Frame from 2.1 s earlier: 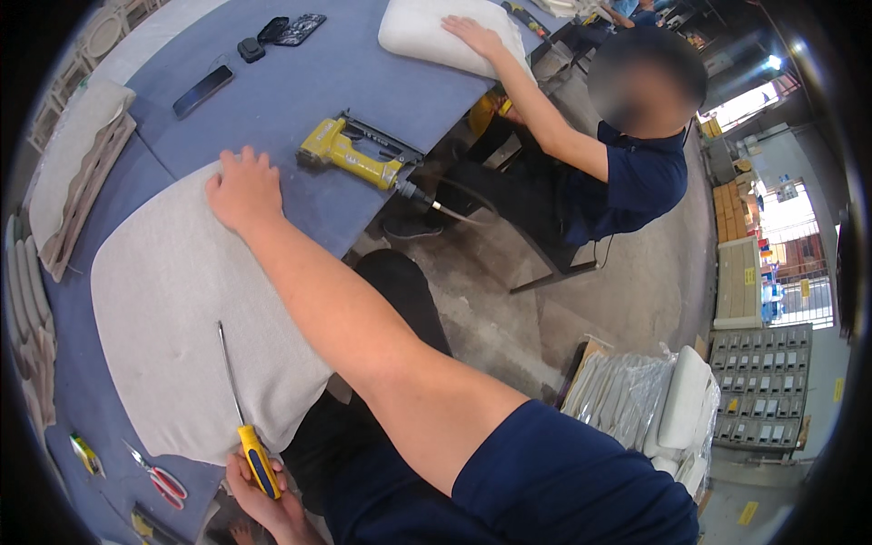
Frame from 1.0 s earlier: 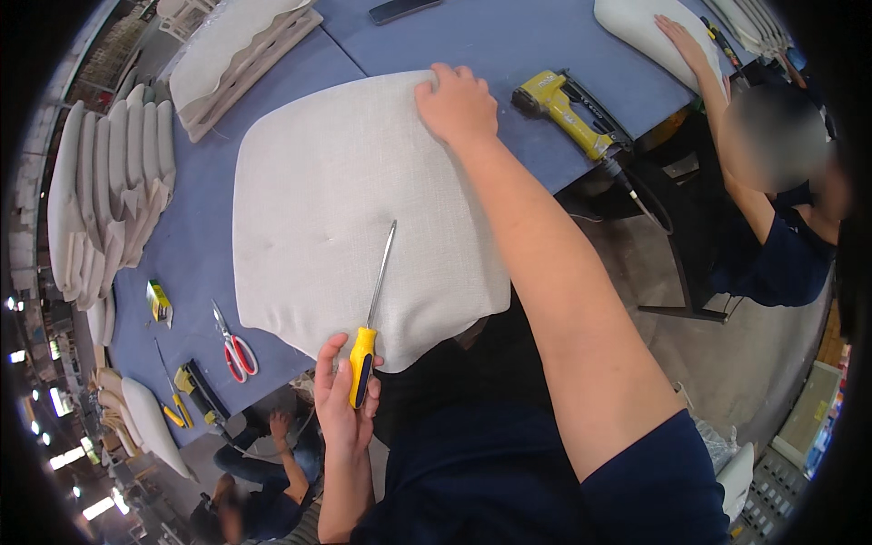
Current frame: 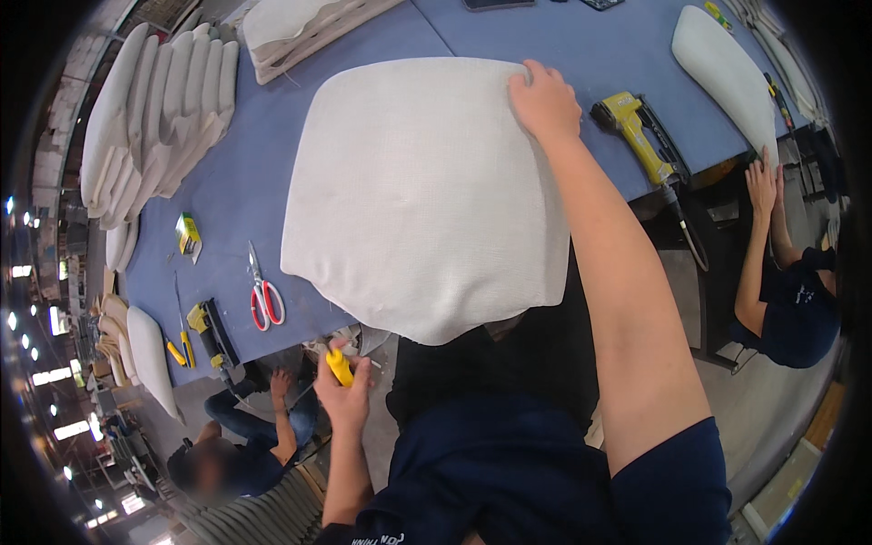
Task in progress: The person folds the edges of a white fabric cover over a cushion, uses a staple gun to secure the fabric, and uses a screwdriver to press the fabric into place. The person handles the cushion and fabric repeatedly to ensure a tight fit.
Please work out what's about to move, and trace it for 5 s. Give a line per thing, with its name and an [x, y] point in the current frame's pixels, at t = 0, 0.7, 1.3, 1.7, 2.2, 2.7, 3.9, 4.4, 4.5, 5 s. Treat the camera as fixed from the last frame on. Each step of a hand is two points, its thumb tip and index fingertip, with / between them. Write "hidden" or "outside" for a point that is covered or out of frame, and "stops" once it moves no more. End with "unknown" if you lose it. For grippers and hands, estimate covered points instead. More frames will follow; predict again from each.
yellow-handled screwdriver: [334, 357] [332, 289] [346, 293] [352, 292] [355, 301] [365, 301] [316, 336] [292, 280] [289, 277] [284, 276]
left hand: [361, 358]/[345, 344] [325, 311]/[316, 289] [340, 319]/[334, 295] [343, 312]/[337, 295] [355, 329]/[340, 309] [364, 325]/[353, 311] [339, 357]/[319, 337] [292, 323]/[279, 286] [286, 324]/[278, 287] [273, 324]/[279, 287]

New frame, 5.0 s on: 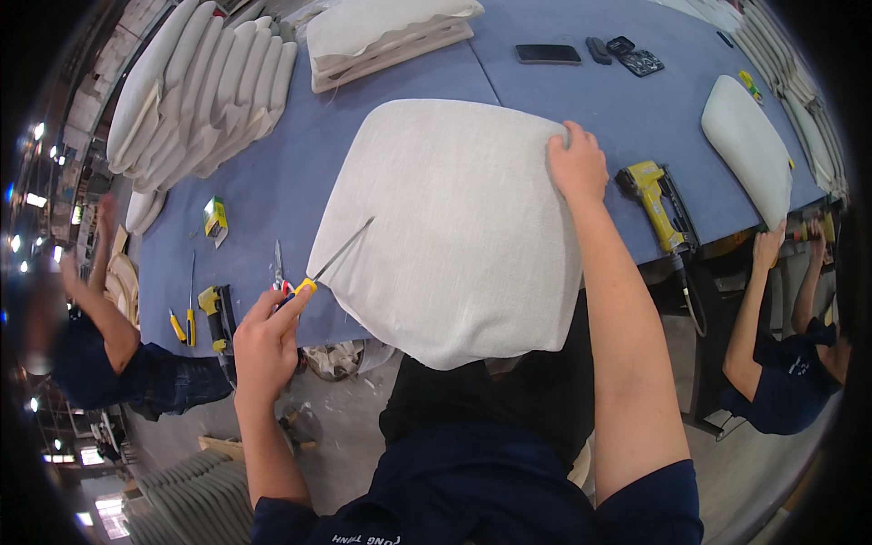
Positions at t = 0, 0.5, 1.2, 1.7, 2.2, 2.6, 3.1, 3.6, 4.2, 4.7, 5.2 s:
yellow-handled screwdriver: [312, 281] [315, 285] [320, 287] [313, 285] [328, 292] [337, 300] [352, 300] [361, 372] [292, 309] [321, 281] [321, 281]
cushion with white fabric cover: [448, 228] [448, 229] [449, 229] [448, 228] [448, 229] [449, 230] [450, 228] [453, 229] [450, 223] [449, 228] [486, 220]
left hand: [292, 322]/[306, 289] [301, 324]/[308, 293] [316, 321]/[316, 294] [305, 324]/[309, 295] [324, 325]/[320, 297] [338, 332]/[327, 309] [329, 324]/[358, 310] [380, 373]/[367, 376] [312, 329]/[295, 318] [337, 245]/[318, 228] [409, 286]/[395, 245]

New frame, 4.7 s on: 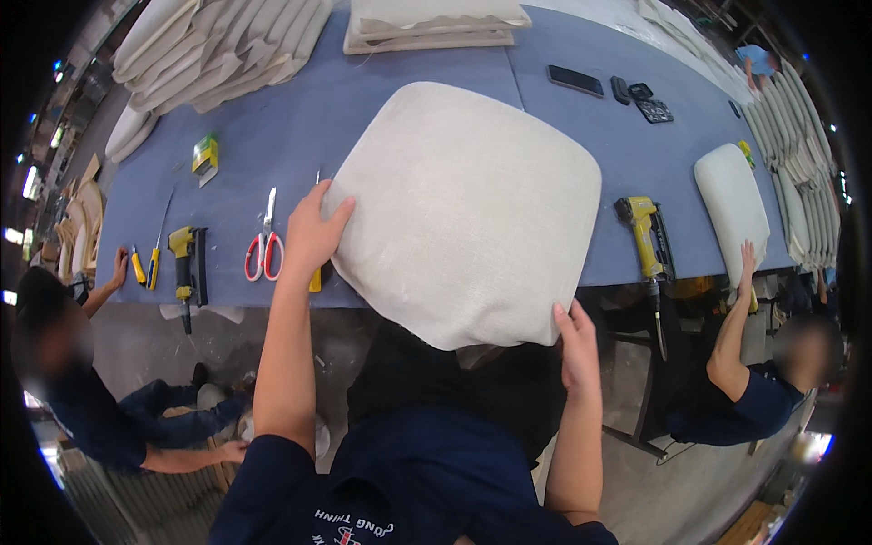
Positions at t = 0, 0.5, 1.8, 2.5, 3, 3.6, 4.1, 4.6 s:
cushion with white fabric cover: [465, 214] [503, 214] [503, 216] [514, 214] [518, 214] [488, 211] stops
left hand: [347, 206]/[327, 185] [415, 261]/[409, 218] [421, 268]/[415, 229] [547, 320]/[542, 301] [590, 336]/[571, 315] [526, 388]/[552, 353] [458, 347]/[486, 311] [398, 324]/[428, 295]
right hand: [563, 301]/[564, 286] [540, 259]/[561, 221] [482, 310]/[466, 330] [466, 309]/[450, 315] [479, 303]/[457, 313] [470, 310]/[463, 310] [499, 318]/[485, 319] [493, 308]/[479, 312]

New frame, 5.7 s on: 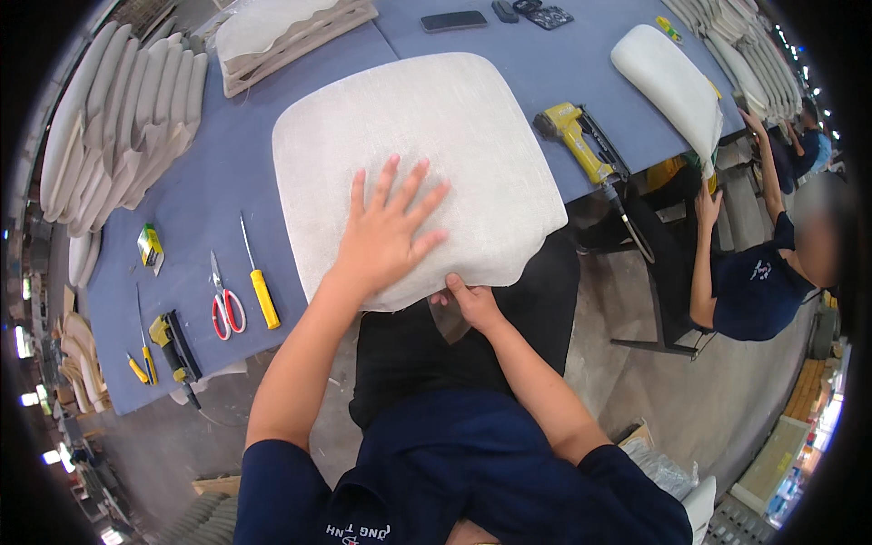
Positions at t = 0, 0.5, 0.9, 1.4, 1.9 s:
cushion with white fabric cover: [413, 180] [416, 182] [419, 182] [434, 226] [332, 49]
left hand: [442, 235]/[445, 184] [325, 304]/[337, 247] [317, 304]/[327, 242] [275, 384]/[272, 292] [322, 18]/[298, 14]
right hand: [447, 276]/[438, 274] [440, 280]/[430, 291] [449, 274]/[440, 278] [435, 307]/[423, 297] [309, 65]/[294, 129]

